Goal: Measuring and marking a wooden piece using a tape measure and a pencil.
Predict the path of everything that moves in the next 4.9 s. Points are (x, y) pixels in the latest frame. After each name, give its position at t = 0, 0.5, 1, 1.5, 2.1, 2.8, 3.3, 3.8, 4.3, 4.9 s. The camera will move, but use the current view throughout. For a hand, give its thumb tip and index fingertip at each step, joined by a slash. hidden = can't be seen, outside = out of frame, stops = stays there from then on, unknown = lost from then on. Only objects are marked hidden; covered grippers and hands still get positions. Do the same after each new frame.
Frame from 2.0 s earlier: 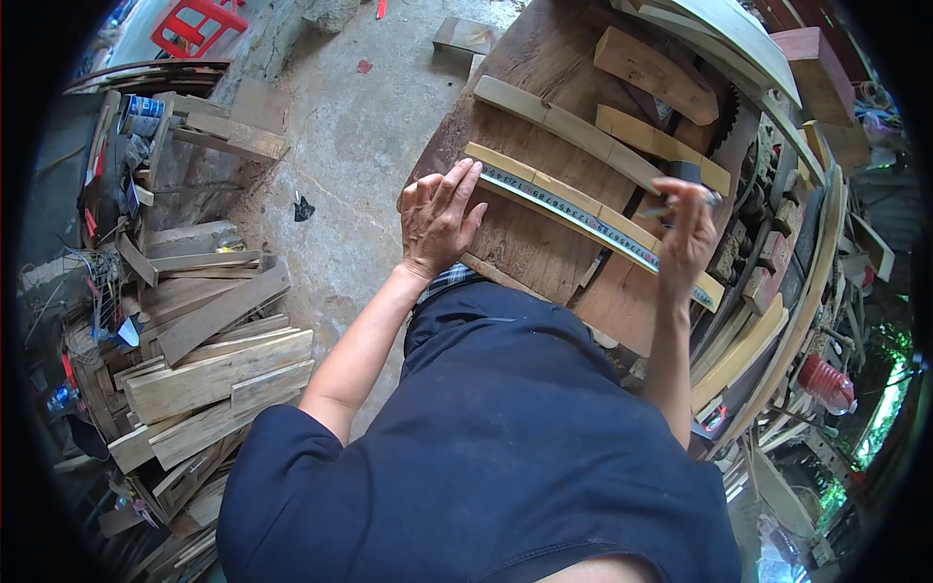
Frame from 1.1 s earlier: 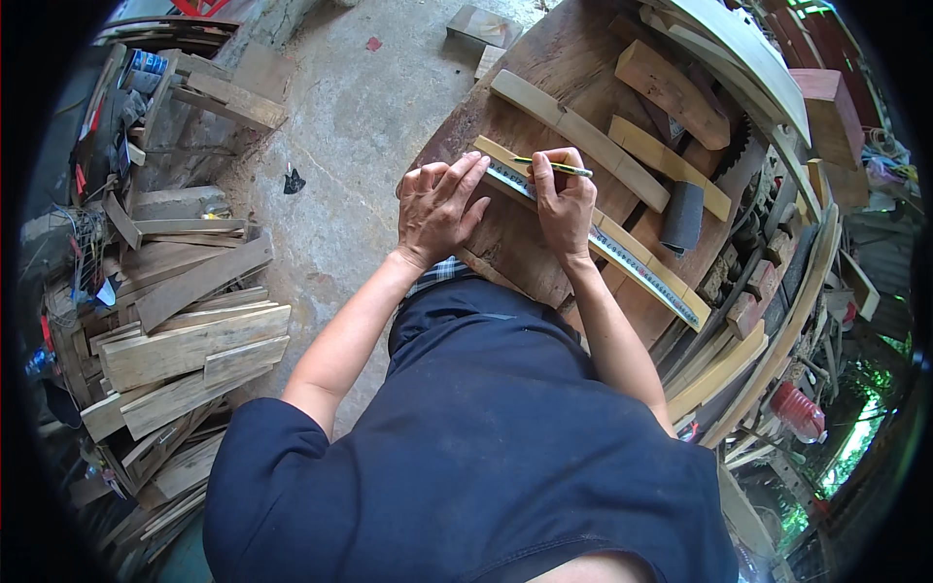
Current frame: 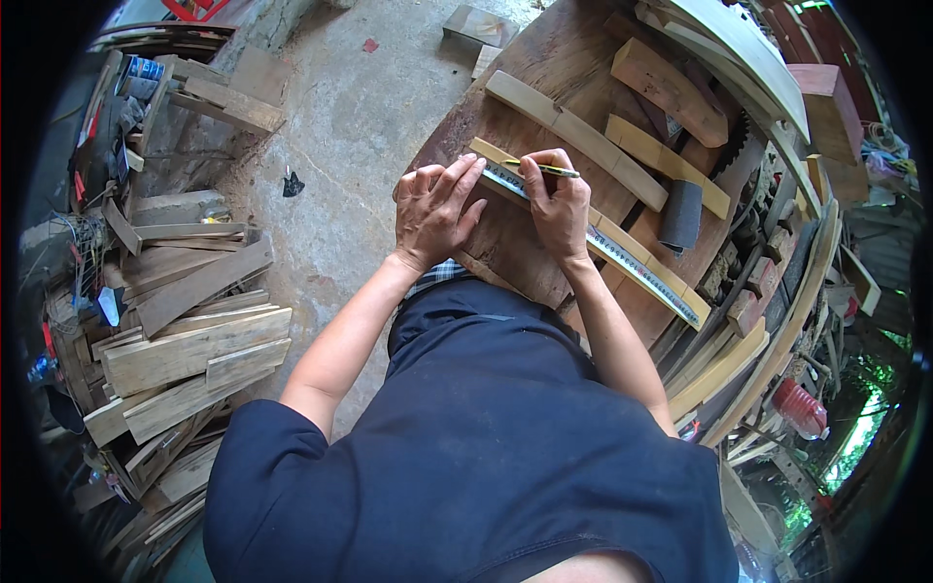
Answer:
yellow-green pencil: (541, 168) (615, 192) (609, 215) (610, 213) (613, 236) (655, 275) (652, 274) (643, 226) (607, 218) (597, 220)
metal measuring tape strip: hidden hidden (590, 232) (589, 232) (596, 232) (635, 266) stops
right hand: (523, 162)/(529, 164) (605, 176)/(600, 183) (601, 200)/(595, 209) (602, 197)/(596, 205) (589, 241)/(600, 219) (640, 278)/(647, 263) (637, 279)/(644, 260) (631, 221)/(616, 209) (593, 208)/(587, 202) (581, 213)/(579, 205)

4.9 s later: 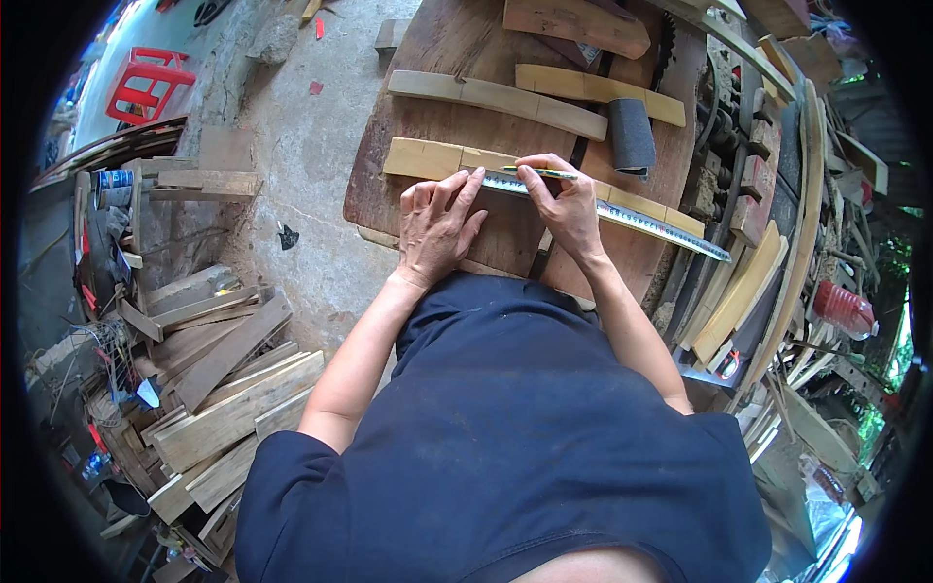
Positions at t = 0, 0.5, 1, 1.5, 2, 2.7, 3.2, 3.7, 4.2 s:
yellow-green pencil: (541, 172) (541, 172) (551, 159) (648, 188) (605, 211) (642, 233) (615, 208) stops
metal measuring tape strip: (604, 208) (603, 208) (604, 206) (609, 207) (612, 210) (640, 220) (621, 203) stops
long curved yellow wooden slat with pencil marks: (542, 173) (542, 173) (542, 173) (542, 173) (542, 173) (518, 168) (500, 166) stops
left hand: (480, 216)/(482, 171) (480, 215)/(482, 170) (480, 214)/(484, 170) (475, 214)/(479, 169) (468, 203)/(468, 155) (378, 172)/(387, 130) (470, 211)/(471, 164) (480, 213)/(479, 164) (481, 210)/(482, 163)
right hand: (521, 170)/(519, 164) (522, 169)/(521, 166) (532, 158)/(528, 152) (638, 178)/(635, 165) (602, 220)/(597, 196) (639, 239)/(633, 213) (616, 218)/(604, 196) stops

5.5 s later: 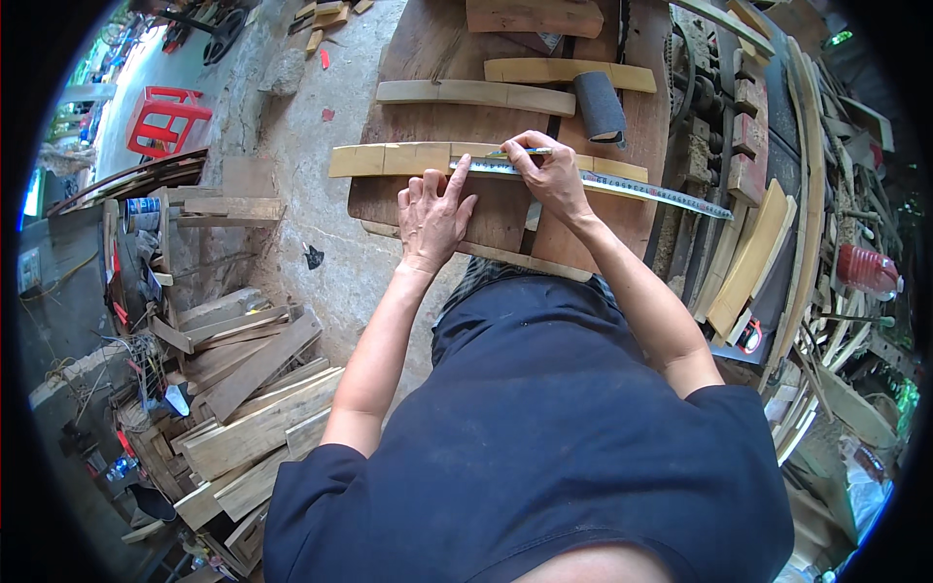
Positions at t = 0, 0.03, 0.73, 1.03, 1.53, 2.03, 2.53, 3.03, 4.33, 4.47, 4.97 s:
yellow-green pencil: (522, 152) (522, 151) (532, 135) (609, 146) (606, 165) (583, 160) (654, 182) (619, 195) (607, 216) (616, 217) (624, 212)
metal measuring tape strip: (598, 179) (598, 179) (601, 176) (600, 176) (601, 184) (604, 185) (663, 204) (635, 224) (625, 242) stops
long curved yellow wooden slat with pencil marks: (485, 157) (485, 157) (485, 157) (485, 157) (485, 157) (485, 157) (481, 161) (466, 169) stops
left hand: (473, 200)/(468, 156) (473, 200)/(468, 156) (472, 201)/(467, 156) (470, 200)/(466, 156) (468, 198)/(464, 154) (469, 196)/(456, 147) (451, 181)/(457, 140) (483, 216)/(490, 168) (508, 230)/(505, 182) stops
right hand: (508, 145)/(508, 149) (507, 145)/(508, 150) (519, 130)/(515, 132) (600, 133)/(590, 135) (595, 153)/(585, 155) (577, 189)/(574, 174) (644, 206)/(642, 196) (615, 227)/(613, 219) (593, 242)/(597, 198) (601, 237)/(605, 199) (620, 207)/(607, 193)

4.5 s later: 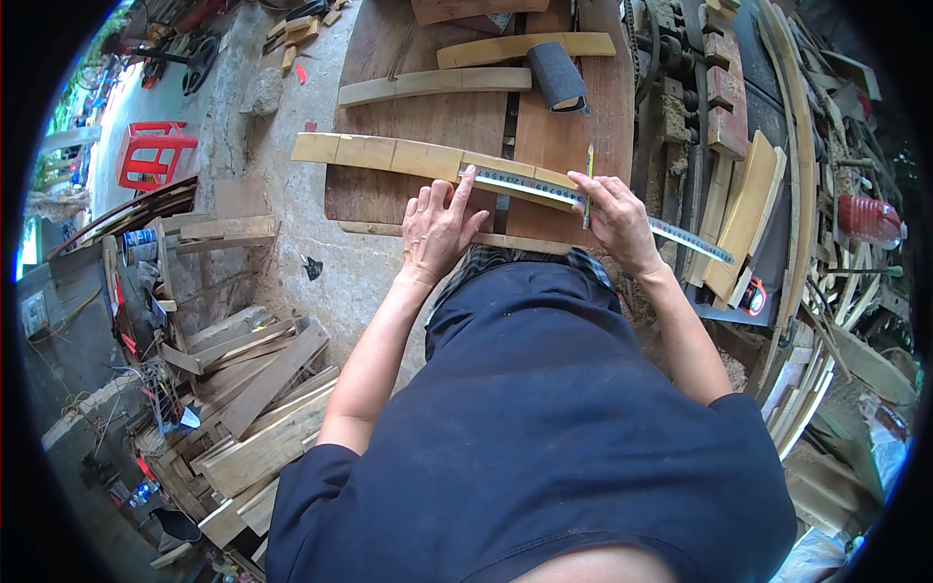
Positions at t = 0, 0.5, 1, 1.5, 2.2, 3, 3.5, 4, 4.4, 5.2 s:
yellow-green pencil: (589, 185) (592, 178) (537, 164) (534, 167) (532, 161) (658, 200) (679, 224) (680, 219) (635, 195) (599, 194)
metal measuring tape strip: (604, 206) (602, 205) hidden hidden hidden (644, 219) (666, 237) stops
right hand: (578, 208)/(574, 169) (585, 172)/(573, 161) (519, 165)/(519, 164) (516, 166)/(518, 162) (516, 164)/(516, 160) (646, 195)/(650, 190) (670, 215)/(671, 213) (669, 210)/(670, 207) (630, 185)/(618, 182) (586, 190)/(585, 189)

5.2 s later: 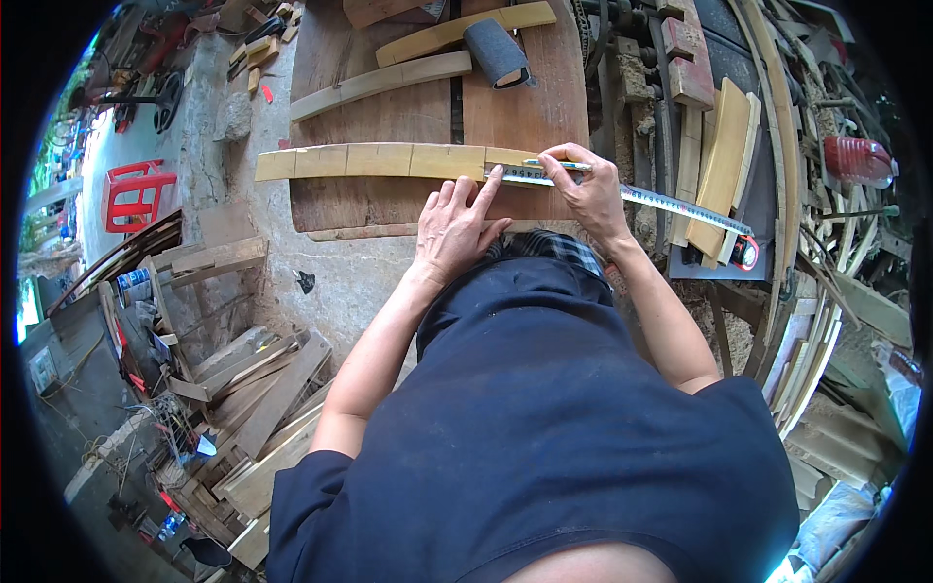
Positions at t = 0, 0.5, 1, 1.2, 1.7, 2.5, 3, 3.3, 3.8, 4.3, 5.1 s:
yellow-green pencil: (558, 163) (556, 163) (590, 170) (691, 150) (677, 83) (375, 56) (399, 35) (468, 62) (466, 145) (412, 191) (448, 165)
metal measuring tape strip: (627, 192) (626, 192) (635, 197) (699, 182) (743, 155) stops
long curved yellow wooden slat with pencil marks: (395, 159) (395, 159) (395, 159) (395, 159) (411, 158) (408, 139) (449, 129) (480, 101) (480, 117) stops
pale curved wooden strip: (379, 80) (379, 80) (379, 80) (379, 80) (379, 80) (373, 84) (345, 71) (396, 88) (410, 157) (378, 191) (386, 193)
left hand: (507, 221)/(497, 167) (507, 220)/(497, 166) (497, 222)/(494, 167) (449, 196)/(435, 146) (451, 172)/(439, 132) (389, 162)/(361, 136) (406, 173)/(385, 141) (435, 138)/(411, 109) (387, 177)/(351, 152) (376, 175)/(342, 142) (369, 158)/(341, 129)
right hand: (543, 161)/(544, 161) (541, 158)/(541, 157) (581, 181)/(582, 178) (682, 144)/(680, 138) (665, 74)/(660, 63) (399, 85)/(389, 68) (391, 94)/(395, 66) (449, 126)/(451, 95) (438, 200)/(450, 174) (394, 237)/(403, 195) (428, 202)/(434, 147)

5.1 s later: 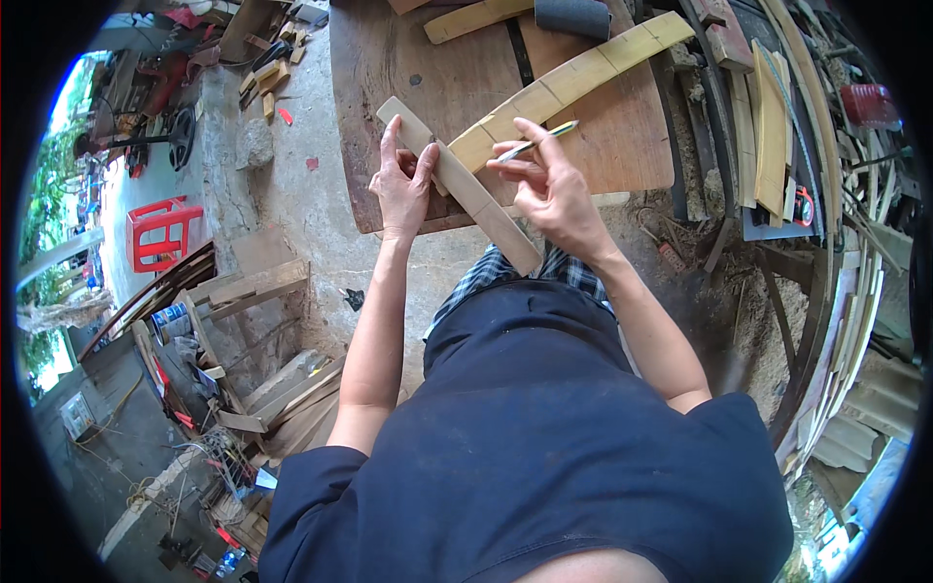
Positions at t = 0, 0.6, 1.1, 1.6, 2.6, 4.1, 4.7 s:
yellow-green pencil: (535, 141) (477, 167) (465, 156) (467, 160) (492, 186) (566, 109) (529, 134)
pale curved wooden strip: (459, 182) (457, 181) (460, 181) (461, 181) (463, 180) (481, 155) (479, 159)
left hand: (436, 146)/(397, 120) (433, 149)/(396, 123) (439, 147)/(403, 123) (440, 146)/(402, 123) (442, 145)/(402, 122) (458, 115)/(429, 85) (455, 124)/(420, 90)
right hand: (518, 182)/(516, 124) (479, 161)/(475, 155) (471, 156)/(468, 153) (474, 162)/(473, 157) (497, 188)/(495, 180) (546, 121)/(548, 91) (522, 138)/(520, 124)

